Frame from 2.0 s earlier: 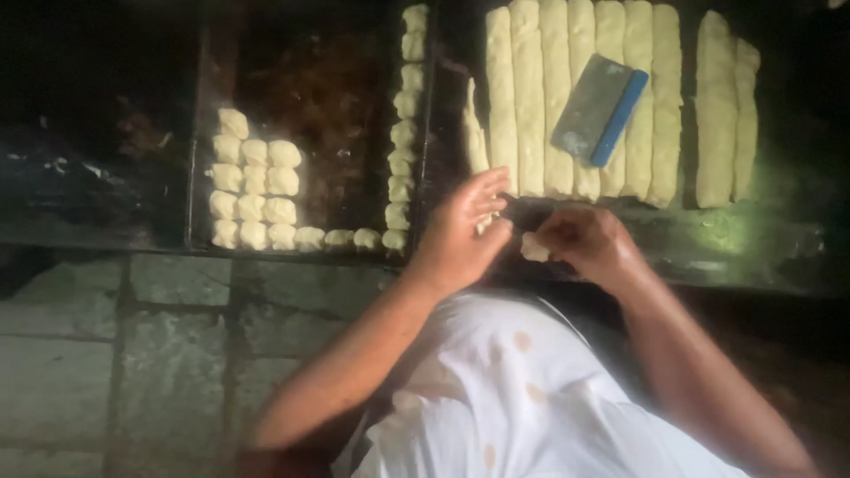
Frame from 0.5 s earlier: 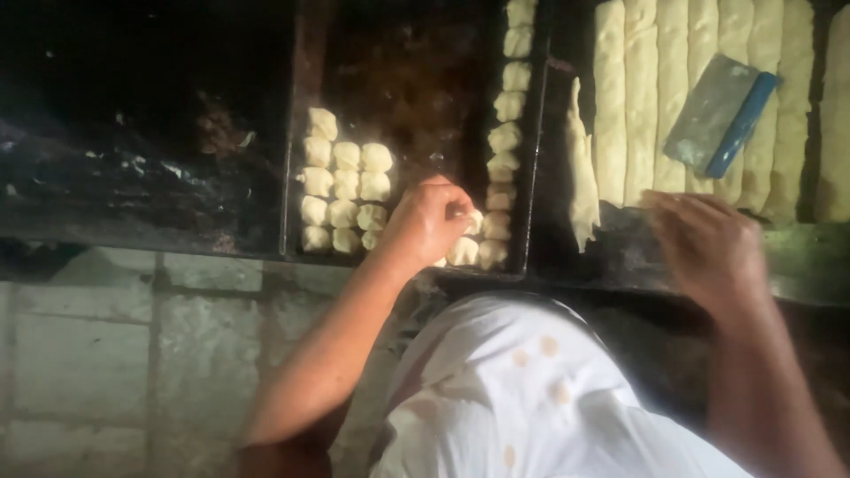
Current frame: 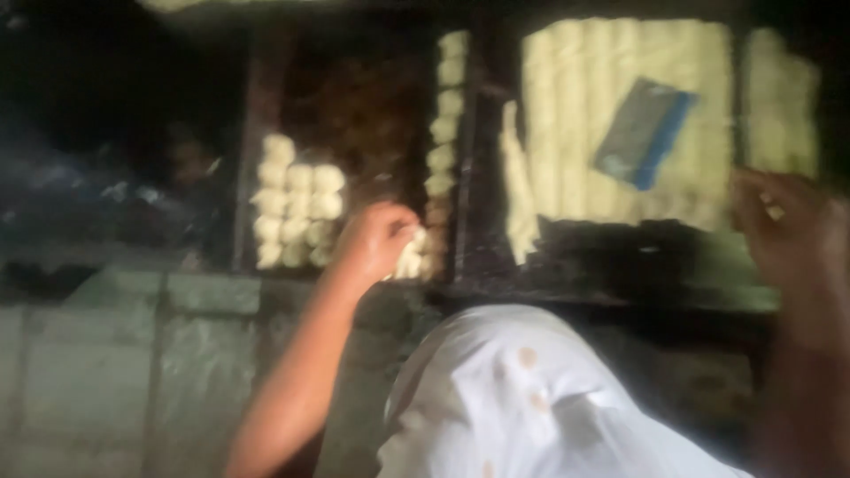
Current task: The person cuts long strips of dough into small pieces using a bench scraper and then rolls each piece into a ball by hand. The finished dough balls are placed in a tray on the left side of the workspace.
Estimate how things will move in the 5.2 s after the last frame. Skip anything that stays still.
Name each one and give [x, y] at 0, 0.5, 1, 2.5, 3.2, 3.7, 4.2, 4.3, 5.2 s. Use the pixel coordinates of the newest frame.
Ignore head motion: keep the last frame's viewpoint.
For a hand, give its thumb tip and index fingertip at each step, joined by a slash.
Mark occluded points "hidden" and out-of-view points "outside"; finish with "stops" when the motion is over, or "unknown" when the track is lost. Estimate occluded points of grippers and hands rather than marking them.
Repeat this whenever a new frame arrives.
bench scraper with blue handle: [644, 134] [644, 134] [644, 134] [644, 134] [644, 134] [644, 134] [644, 134] [644, 134] [715, 290]
long dough strip: [715, 126] [720, 130] [820, 360] outside [830, 300] [812, 291] [809, 284] stops
small dough ball: [416, 239] [435, 246] [457, 253] stops
left hand: [411, 229]/[411, 220] [496, 190]/[489, 166] [691, 243]/[754, 229] [788, 307]/[764, 308] [700, 289]/[686, 274] [660, 285]/[653, 274] [607, 257]/[602, 249] [585, 256]/[575, 249] [628, 284]/[632, 268]
right hand: [743, 185]/[740, 173] [725, 60]/[739, 21] outside [845, 333]/outside [732, 322]/[744, 291] [663, 323]/[674, 290] [661, 298]/[682, 263] [711, 236]/[719, 236] [712, 296]/[759, 263]

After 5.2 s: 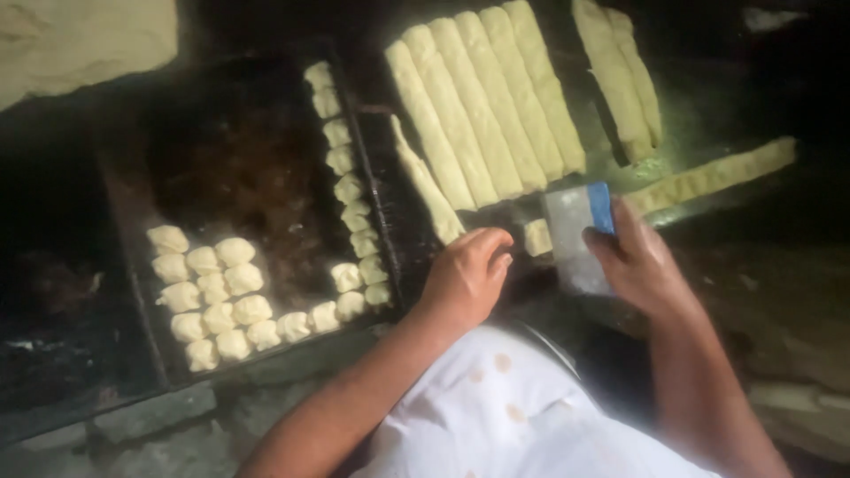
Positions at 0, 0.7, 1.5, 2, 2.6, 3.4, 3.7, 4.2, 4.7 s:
bench scraper with blue handle: [582, 236] [703, 213] outside [781, 96] [525, 137] stops
small dough piece: hidden [557, 254] [557, 254] [557, 254] [514, 226] [483, 246] [499, 254] [493, 243] [498, 256]
left hand: [510, 258]/[509, 243] [545, 242]/[546, 229] [545, 242]/[549, 232] [561, 252]/[561, 234] [505, 260]/[497, 243] [482, 263]/[490, 252] [514, 276]/[504, 266] [493, 266]/[504, 237] [496, 269]/[495, 252]
right hand: [589, 239]/[612, 197] [678, 214]/[690, 193] outside [806, 81]/[830, 41] [537, 253]/[535, 238] [503, 288]/[501, 271] [510, 247]/[499, 225] [522, 279]/[513, 256] [511, 258]/[498, 237]

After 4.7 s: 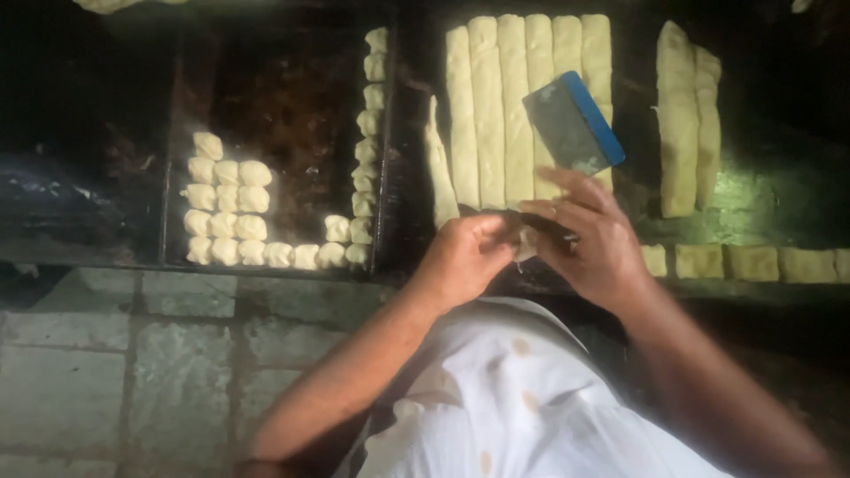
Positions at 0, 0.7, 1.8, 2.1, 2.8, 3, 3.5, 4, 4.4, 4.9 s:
small dough piece: [525, 243] [339, 233] [351, 242] [359, 241] [307, 233] stops
small dough piece: [652, 262] [652, 262] hidden hidden [602, 266] [517, 280] [377, 190] [460, 229] [472, 235] [489, 247]
left hand: [518, 244]/[523, 231] [343, 226]/[336, 190] [336, 244]/[347, 238] [340, 245]/[346, 238] [437, 240]/[436, 210] [487, 271]/[491, 256] [396, 197]/[388, 173] [471, 242]/[472, 219] [480, 234]/[497, 226] [500, 258]/[495, 243]
right hand: [536, 236]/[531, 207] [523, 256]/[528, 246] [400, 243]/[393, 232] [398, 212]/[385, 202] [612, 280]/[623, 267] [541, 284]/[541, 271] [445, 248]/[438, 230] [495, 233]/[494, 219] [489, 245]/[493, 228] [505, 224]/[500, 203]

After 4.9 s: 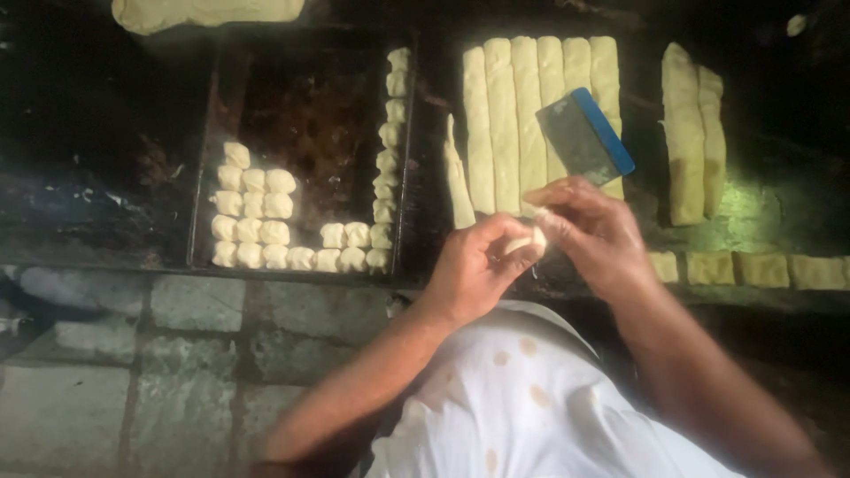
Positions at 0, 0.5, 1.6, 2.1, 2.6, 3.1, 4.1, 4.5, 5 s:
small dough piece: [530, 239] [513, 235] [310, 249] [253, 252] [297, 244] [335, 238] [338, 245] stops
small dough piece: [663, 267] [663, 267] [663, 267] [663, 267] [663, 267] [624, 258] [541, 237] [576, 257] [556, 250]
left hand: [537, 252]/[531, 238] [501, 241]/[518, 219] [319, 237]/[311, 204] [261, 247]/[245, 224] [320, 247]/[321, 248] [325, 233]/[329, 229] [538, 243]/[555, 234] [556, 257]/[561, 248] [562, 271]/[568, 252]
right hand: [538, 220]/[532, 201] [539, 249]/[537, 242] [461, 238]/[473, 222] [387, 219]/[393, 210] [375, 203]/[364, 186] [658, 213]/[654, 213] [548, 268]/[561, 245] [577, 257]/[576, 249] [569, 251]/[576, 237]

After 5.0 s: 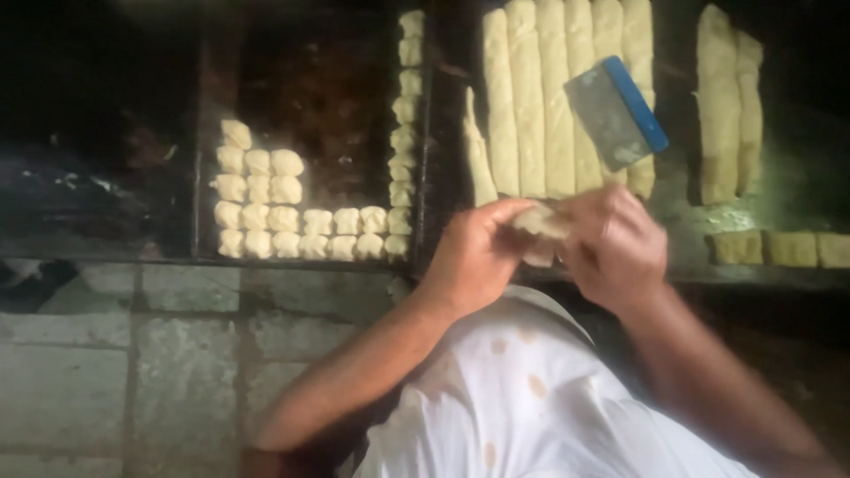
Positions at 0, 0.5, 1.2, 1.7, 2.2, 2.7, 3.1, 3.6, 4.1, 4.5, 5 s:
small dough piece: [537, 223] [456, 211] [403, 199] [375, 192] [371, 190] stops
small dough piece: [737, 247] [737, 247] [737, 247] [734, 245] [731, 244] [565, 246] [532, 218] [549, 232] [461, 183] [463, 174] [477, 188]
left hand: [543, 245]/[550, 224] [463, 224]/[470, 205] [340, 185]/[344, 164] [371, 185]/[378, 177] [389, 162]/[388, 134] [561, 255]/[565, 235] [536, 219]/[540, 208] [548, 250]/[552, 213] [475, 198]/[479, 171] [471, 182]/[460, 157] [479, 202]/[488, 178]
right hand: [552, 224]/[558, 208] [467, 201]/[449, 172] [408, 172]/[375, 148] [645, 174]/[638, 165] [755, 239]/[756, 215] [578, 234]/[585, 215] [549, 253]/[558, 241] [561, 212]/[574, 201] [523, 244]/[526, 224] [478, 224]/[475, 209] [497, 227]/[489, 193]

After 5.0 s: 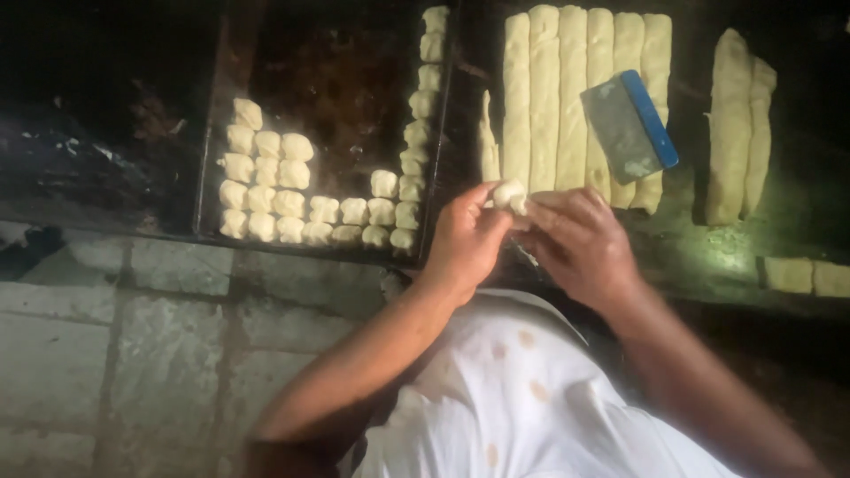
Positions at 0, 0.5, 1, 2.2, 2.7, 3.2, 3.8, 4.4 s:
small dough piece: [510, 198] [432, 223] [323, 193] [374, 183] stops
small dough piece: [788, 275] [788, 275] [788, 275] [788, 275] [645, 298] [558, 251] [560, 253] [500, 231]
left hand: [510, 212]/[520, 189] [442, 232]/[447, 216] [316, 189]/[311, 168] [366, 166]/[373, 134] [596, 284]/[605, 241] [550, 248]/[558, 234] [559, 271]/[565, 225] [487, 246]/[487, 215]
right hand: [525, 239]/[523, 205] [453, 218]/[438, 194] [386, 185]/[362, 176] outside/[848, 266] [669, 303]/[672, 286] [562, 282]/[570, 260] [569, 239]/[581, 222] [513, 236]/[500, 210]

